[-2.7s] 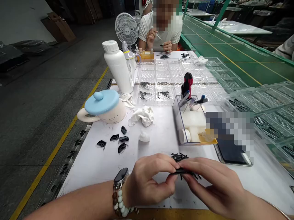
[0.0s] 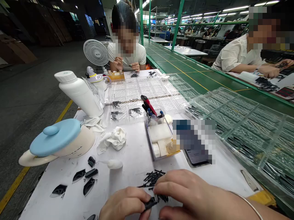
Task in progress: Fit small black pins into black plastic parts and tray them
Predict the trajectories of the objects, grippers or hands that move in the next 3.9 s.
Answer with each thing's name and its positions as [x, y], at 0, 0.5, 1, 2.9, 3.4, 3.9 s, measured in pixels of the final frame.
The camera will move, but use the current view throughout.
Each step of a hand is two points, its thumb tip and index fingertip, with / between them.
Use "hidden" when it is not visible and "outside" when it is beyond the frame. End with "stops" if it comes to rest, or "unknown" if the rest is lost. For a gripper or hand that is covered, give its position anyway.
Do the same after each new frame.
black plastic part: [150, 203] [155, 208] [155, 206] outside outside hidden
right hand: outside/[154, 197] [162, 214]/[154, 204] [164, 209]/[156, 205] outside outside outside

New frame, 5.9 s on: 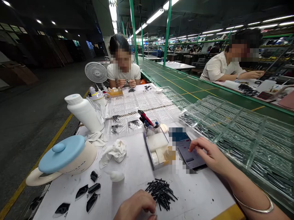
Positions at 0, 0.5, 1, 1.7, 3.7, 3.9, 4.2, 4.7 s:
black plastic part: [62, 210] [62, 210] [62, 210] [62, 210] [71, 212] outside outside [109, 197]
small white glue bottle: [118, 180] [118, 180] [118, 180] [118, 180] [118, 180] [118, 180] [118, 191] [144, 182]
right hand: [197, 147]/[191, 150] [194, 146]/[188, 143] [194, 146]/[189, 142] [199, 147]/[193, 143] unknown

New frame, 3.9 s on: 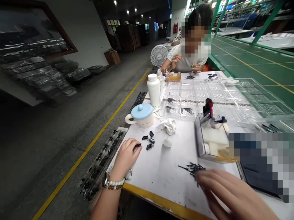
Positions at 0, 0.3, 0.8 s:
black plastic part: [137, 146] [136, 147] [167, 147]
small white glue bottle: [167, 147] [167, 148] [204, 151]
left hand: [140, 147]/[141, 145] [136, 145]/[136, 145] [170, 151]/[167, 145]
right hand: [199, 190]/[187, 179] [168, 149]/[170, 139] [201, 153]/[202, 154]

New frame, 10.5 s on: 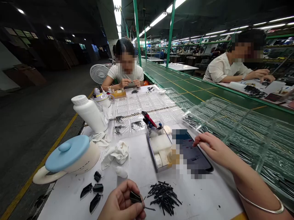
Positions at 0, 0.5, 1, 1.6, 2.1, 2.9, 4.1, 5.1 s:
black plastic part: hidden hidden [135, 196] [137, 206] [141, 211] outside outside outside
small black pin: hidden hidden [149, 206] [151, 206] [154, 207] outside [153, 219] outside
right hand: [200, 143]/[195, 147] [199, 142]/[194, 145] [204, 143]/[200, 143] [158, 208]/[154, 207] [159, 204]/[162, 212] outside [162, 219]/outside outside

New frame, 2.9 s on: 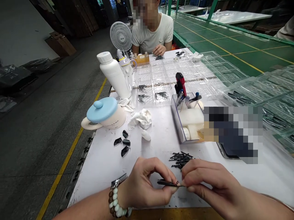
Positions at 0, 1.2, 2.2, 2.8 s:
black plastic part: [166, 183] [163, 175] [166, 185] [161, 173]
small black pin: [181, 186] [179, 178] [183, 189] [180, 179]
left hand: [175, 191]/[168, 185] [172, 181]/[167, 177] [174, 193]/[170, 187] [170, 180]/[163, 173]
right hand: [191, 186]/[184, 191] [187, 181]/[184, 182] [192, 191]/[187, 195] [276, 135]/[276, 130]

